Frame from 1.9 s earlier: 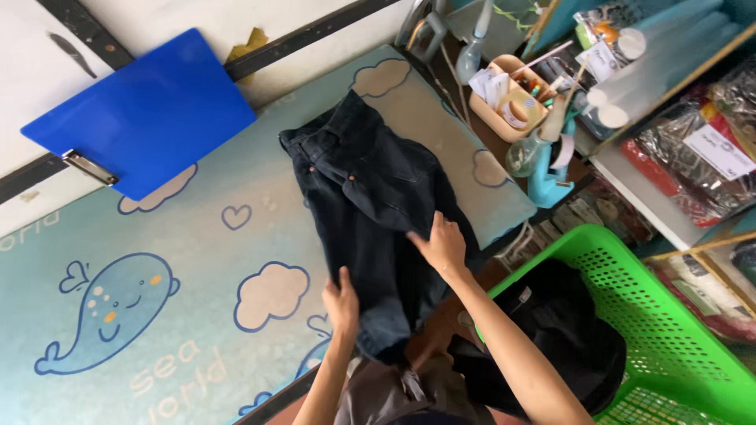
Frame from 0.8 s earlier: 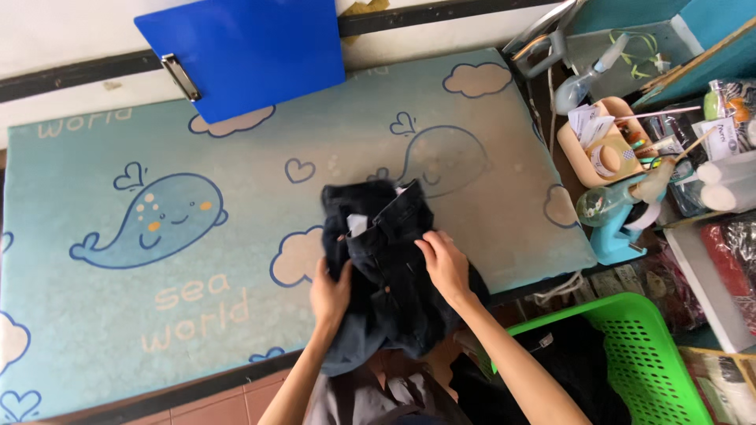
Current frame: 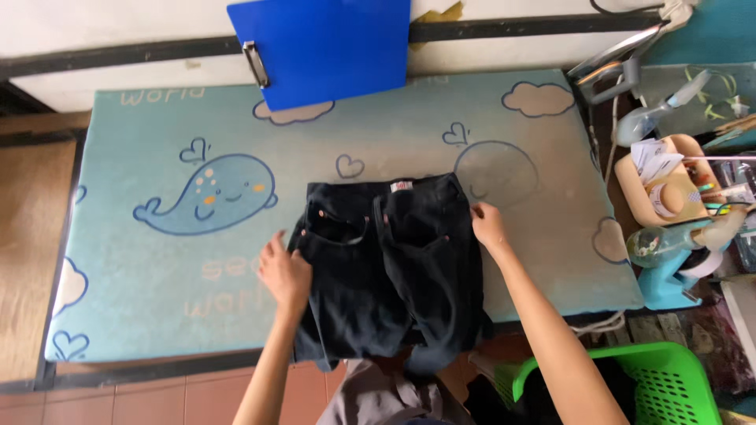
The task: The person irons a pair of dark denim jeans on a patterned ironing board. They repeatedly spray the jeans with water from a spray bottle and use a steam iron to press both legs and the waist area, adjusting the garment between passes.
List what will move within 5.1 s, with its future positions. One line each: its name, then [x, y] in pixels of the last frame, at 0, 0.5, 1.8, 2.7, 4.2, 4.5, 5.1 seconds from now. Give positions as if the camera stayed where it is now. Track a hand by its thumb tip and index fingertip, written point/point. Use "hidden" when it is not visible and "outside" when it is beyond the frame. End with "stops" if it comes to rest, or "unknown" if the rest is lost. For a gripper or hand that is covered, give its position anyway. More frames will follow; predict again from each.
dark denim jeans: [390, 269] [379, 270] [409, 278] [396, 299] [416, 423] outside outside
left hand: [297, 255]/[283, 233] [309, 263]/[297, 264] [373, 228]/[380, 205] [406, 290]/[399, 278] [329, 342]/[341, 329] outside/[482, 420] outside
right hand: [467, 205]/[465, 207] [451, 293]/[466, 291] [448, 223]/[451, 199] [430, 288]/[434, 290] outside outside outside

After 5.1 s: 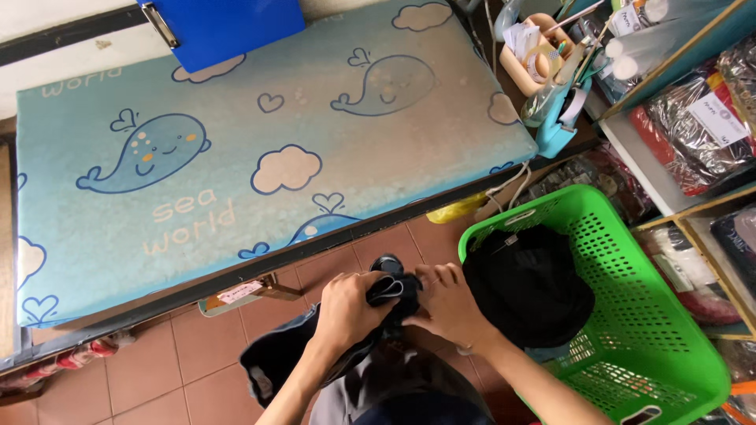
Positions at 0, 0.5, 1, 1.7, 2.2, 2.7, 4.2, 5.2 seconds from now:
dark denim jeans: [331, 331] [306, 317] [300, 305] [303, 312] [302, 330] [304, 325] [299, 312] [365, 266]
left hand: [394, 307]/[390, 279] [349, 318]/[371, 297] [332, 309]/[360, 287] [348, 299]/[363, 276] [357, 314]/[368, 287] [345, 313]/[358, 285] [348, 304]/[364, 279] [280, 315]/[286, 282]
right hand: [398, 322]/[420, 297] [394, 304]/[383, 287] [386, 304]/[374, 282] [393, 284]/[394, 268] [387, 301]/[380, 304] [383, 296]/[382, 284] [404, 276]/[387, 273] [439, 225]/[443, 207]

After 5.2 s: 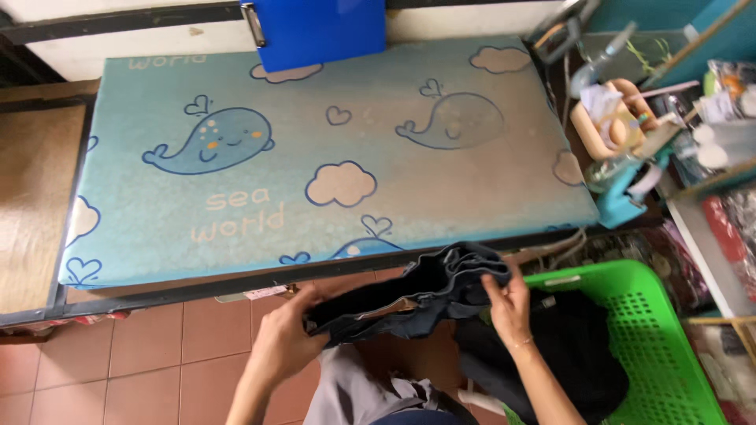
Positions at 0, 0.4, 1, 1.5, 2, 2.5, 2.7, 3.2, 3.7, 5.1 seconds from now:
dark denim jeans: [408, 301] [290, 211] [213, 176] [217, 179] [226, 192] [228, 196] [234, 205] [262, 249] [285, 225] [346, 198]
left hand: [318, 336]/[329, 302] [178, 203]/[163, 188] [72, 117]/[67, 112] [103, 148]/[84, 144] [219, 280]/[230, 294] [274, 291]/[274, 298] [300, 310]/[291, 316] [343, 386]/[345, 379] [395, 336]/[387, 341] [226, 240]/[212, 246]
right hand: [487, 274]/[494, 256] [370, 144]/[376, 129] [185, 64]/[211, 64] [234, 73]/[254, 92] [318, 246]/[346, 237] [328, 263]/[331, 259] [317, 293]/[311, 273] [356, 359]/[353, 333] [429, 281]/[420, 258] [438, 226]/[393, 213]

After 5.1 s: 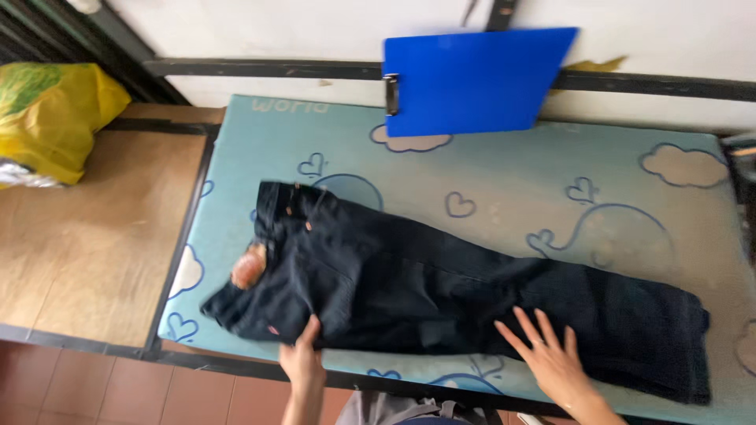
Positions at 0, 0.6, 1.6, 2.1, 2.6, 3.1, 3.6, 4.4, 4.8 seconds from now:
dark denim jeans: [449, 295] [418, 282] [382, 281] [428, 287] [432, 284] [438, 284] [436, 292] [447, 291] [438, 284]
left hand: [314, 317]/[298, 312] [245, 321]/[244, 327] [405, 335]/[410, 285] [489, 362]/[485, 298] [483, 355]/[481, 306] [415, 287]/[414, 283] [311, 278]/[298, 253] [389, 310]/[386, 284] [517, 342]/[532, 305]
right hand: [556, 362]/[499, 322] [325, 208]/[336, 210] [615, 324]/[665, 333] [697, 322]/[724, 335] [704, 355]/[714, 359] [413, 348]/[418, 325] [439, 296]/[447, 286] [400, 285]/[387, 285] [570, 308]/[580, 282]

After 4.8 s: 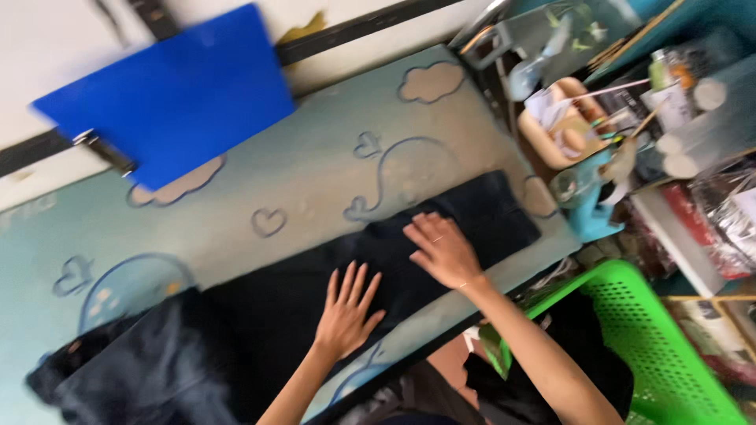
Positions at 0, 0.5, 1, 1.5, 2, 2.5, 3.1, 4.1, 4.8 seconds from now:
dark denim jeans: [289, 313] [317, 292] [338, 309] stops
pale blue spray bottle: [532, 71] [532, 71] [532, 71] [532, 71] [532, 71] [532, 71] [566, 91] [411, 346] [421, 344]
left hand: [385, 313]/[380, 275] [411, 313]/[414, 269] [445, 272]/[442, 238] [478, 239]/[471, 207] [503, 240]/[492, 192] [521, 240]/[496, 188] [514, 236]/[497, 182] [323, 391]/[286, 370] [319, 381]/[314, 371]
right hand: [412, 253]/[407, 229] [501, 208]/[514, 213] [475, 205]/[472, 198] [477, 198]/[489, 170] [500, 228]/[520, 233] [518, 93]/[550, 81] [573, 88]/[619, 66] [363, 332]/[378, 334] [378, 309]/[394, 324]

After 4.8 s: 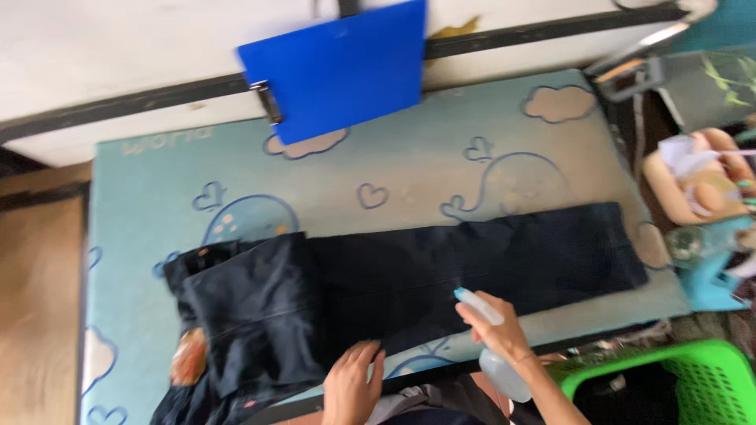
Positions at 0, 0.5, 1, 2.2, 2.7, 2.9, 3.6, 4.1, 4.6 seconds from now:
pale blue spray bottle: [496, 352] [631, 244] [684, 109] [675, 111] stops
steam iron with grey handle: [628, 71] [628, 71] [628, 71] [636, 53] [540, 265] [589, 242] [589, 243] [563, 251] [476, 270]
left hand: [383, 354]/[378, 344] [518, 297]/[523, 260] [583, 263]/[580, 226] [578, 281]/[585, 232] [467, 310]/[460, 270] [469, 309]/[462, 267] [472, 310]/[457, 264] [433, 304]/[419, 271] [422, 294]/[414, 274]
right hand: [458, 305]/[469, 325] [627, 205]/[627, 208] [711, 74]/[739, 61] [633, 68]/[638, 74] [521, 257]/[541, 255] [576, 223]/[601, 236] [583, 220]/[598, 240] [561, 229]/[579, 243] [459, 257]/[474, 262]

